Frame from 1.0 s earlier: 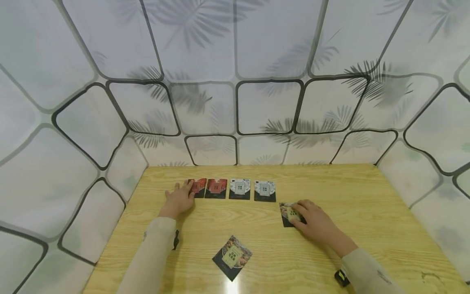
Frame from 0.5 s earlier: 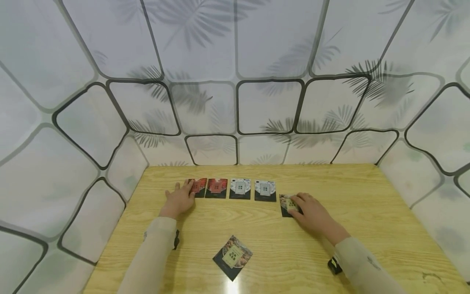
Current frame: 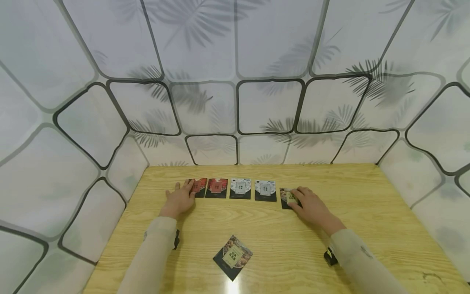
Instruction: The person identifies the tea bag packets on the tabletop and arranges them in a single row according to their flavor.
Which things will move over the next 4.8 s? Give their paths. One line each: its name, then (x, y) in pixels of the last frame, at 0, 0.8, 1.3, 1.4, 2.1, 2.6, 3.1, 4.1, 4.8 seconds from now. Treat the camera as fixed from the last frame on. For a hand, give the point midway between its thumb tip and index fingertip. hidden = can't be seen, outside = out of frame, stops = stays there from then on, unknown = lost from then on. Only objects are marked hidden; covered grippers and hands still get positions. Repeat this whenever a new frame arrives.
black and yellow tea packet: (233, 257) (233, 257) (233, 257) (233, 257) (233, 257) (233, 257) (233, 257) (234, 257) (249, 244)
right hand: (290, 197) (289, 191) (288, 191) (288, 191) (290, 190) (273, 203) (245, 227) (226, 252) (241, 242)

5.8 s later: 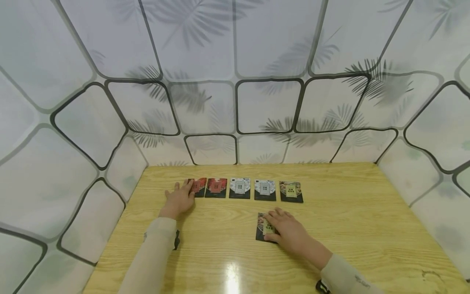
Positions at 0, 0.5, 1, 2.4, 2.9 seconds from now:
black and yellow tea packet: (269, 228) (281, 224) (294, 221) (318, 215) (320, 205)
right hand: (264, 225) (276, 221) (288, 219) (313, 212) (316, 204)

